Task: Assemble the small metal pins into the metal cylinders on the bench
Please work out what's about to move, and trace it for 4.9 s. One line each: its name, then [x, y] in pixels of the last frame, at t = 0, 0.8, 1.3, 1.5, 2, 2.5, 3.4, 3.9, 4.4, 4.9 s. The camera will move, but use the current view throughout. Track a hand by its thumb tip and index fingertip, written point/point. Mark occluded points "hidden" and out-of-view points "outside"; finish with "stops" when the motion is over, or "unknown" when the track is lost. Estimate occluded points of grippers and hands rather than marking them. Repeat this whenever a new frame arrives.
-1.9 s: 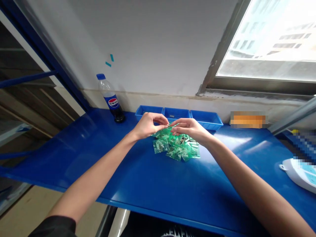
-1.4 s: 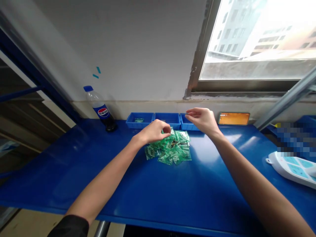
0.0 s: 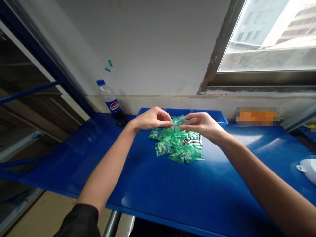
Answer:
small green plastic bag: [178, 123] [167, 117] hidden hidden hidden hidden hidden hidden hidden hidden
small green plastic bag: hidden hidden hidden [181, 129] [184, 123] [178, 117] hidden hidden hidden hidden
small green plastic bag: hidden hidden hidden hidden hidden hidden [190, 132] [189, 123] [180, 121] hidden
left hand: [175, 126]/[172, 127] [165, 115]/[161, 113] [163, 115]/[162, 114] [171, 127]/[171, 125] [179, 126]/[176, 126] [178, 118]/[174, 116] [169, 115]/[169, 115] [180, 122]/[180, 118] [176, 122]/[174, 120] [163, 113]/[161, 113]
right hand: [180, 128]/[180, 124] [178, 122]/[178, 122] [180, 134]/[179, 123] [180, 136]/[179, 123] [178, 130]/[187, 127] [180, 122]/[180, 122] [195, 137]/[188, 128] [192, 121]/[190, 119] [185, 123]/[185, 121] [186, 135]/[179, 126]

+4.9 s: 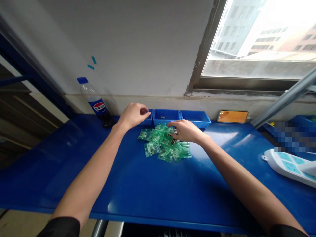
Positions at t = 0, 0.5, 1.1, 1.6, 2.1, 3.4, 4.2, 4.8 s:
small green plastic bag: [169, 132] [169, 125] [163, 119] [146, 116] hidden hidden hidden hidden
small green plastic bag: hidden hidden [176, 152] [176, 152] [176, 152] [171, 126] [143, 111] hidden
small green plastic bag: [185, 151] [185, 151] [185, 151] [185, 151] [185, 151] [185, 151] [181, 136] [172, 121]
left hand: [152, 114]/[149, 114] [164, 121]/[163, 121] [162, 117]/[159, 115] [151, 115]/[151, 114] [159, 123]/[159, 122] [168, 128]/[167, 124] [147, 113]/[144, 111] [171, 124]/[169, 122]
right hand: [174, 134]/[168, 127] [176, 124]/[173, 124] [170, 122]/[170, 120] [172, 132]/[158, 126] [171, 131]/[165, 132] [175, 125]/[175, 126] [180, 138]/[177, 128] [176, 124]/[177, 121]

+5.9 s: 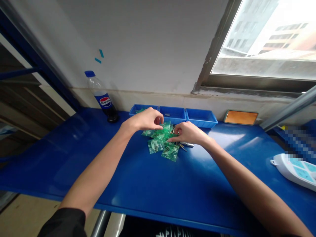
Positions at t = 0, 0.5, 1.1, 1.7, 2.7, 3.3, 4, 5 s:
small green plastic bag: [169, 140] [169, 140] [177, 129] [167, 120] hidden hidden hidden hidden
small green plastic bag: [170, 152] [170, 152] [170, 152] [170, 152] [177, 137] [172, 124] [153, 112] hidden
small green plastic bag: [156, 146] [156, 146] [156, 146] [156, 146] [156, 146] [156, 146] [156, 146] [158, 136]
left hand: [163, 130]/[162, 126] [166, 136]/[164, 132] [174, 132]/[170, 129] [166, 121]/[162, 122] [171, 124]/[170, 121] [170, 127]/[169, 121] [153, 114]/[155, 112] [162, 134]/[161, 132]
right hand: [169, 142]/[178, 137] [169, 143]/[181, 141] [179, 127]/[182, 129] [173, 140]/[179, 139] [179, 135]/[176, 130] [175, 125]/[175, 120] [175, 127]/[174, 125] [173, 130]/[172, 127]

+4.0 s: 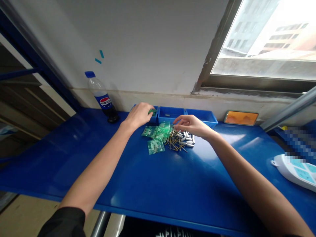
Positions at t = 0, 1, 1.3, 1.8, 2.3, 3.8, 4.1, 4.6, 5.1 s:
small green plastic bag: [156, 147] [158, 137] [169, 127] [166, 125] [156, 115] hidden hidden hidden hidden
small green plastic bag: [148, 132] [148, 132] [148, 132] [148, 132] [148, 132] [148, 132] [148, 132] [144, 133] [167, 120]
left hand: [153, 114]/[155, 112] [162, 135]/[161, 132] [171, 132]/[168, 128] [162, 123]/[163, 122] [152, 119]/[156, 116] [157, 118]/[153, 117] [155, 131]/[157, 126] [147, 138]/[149, 129] [164, 121]/[167, 114]
right hand: [175, 128]/[174, 125] [173, 131]/[172, 127] [173, 134]/[174, 133] [174, 131]/[175, 132] [174, 130]/[175, 131] [173, 132]/[173, 132] [172, 131]/[174, 132] [170, 131]/[171, 133] [168, 127]/[167, 128]

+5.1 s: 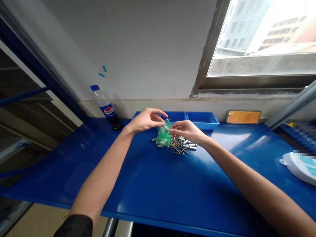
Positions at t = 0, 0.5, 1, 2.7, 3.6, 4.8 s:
small green plastic bag: [166, 126] [154, 116] [155, 118] hidden hidden hidden
small green plastic bag: [164, 137] [164, 137] [164, 137] [152, 117] hidden hidden
small green plastic bag: hidden hidden [163, 139] [163, 139] [159, 125] hidden
left hand: [165, 126]/[167, 119] [154, 114]/[158, 112] [153, 120]/[160, 118] [148, 123]/[154, 123] [159, 124]/[162, 123] unknown
right hand: [169, 132]/[169, 132] [171, 124]/[171, 125] stops

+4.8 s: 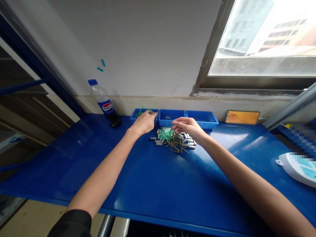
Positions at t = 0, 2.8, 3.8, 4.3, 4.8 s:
small pale green plastic bag: hidden [167, 133] [171, 123] [154, 114] [157, 113]

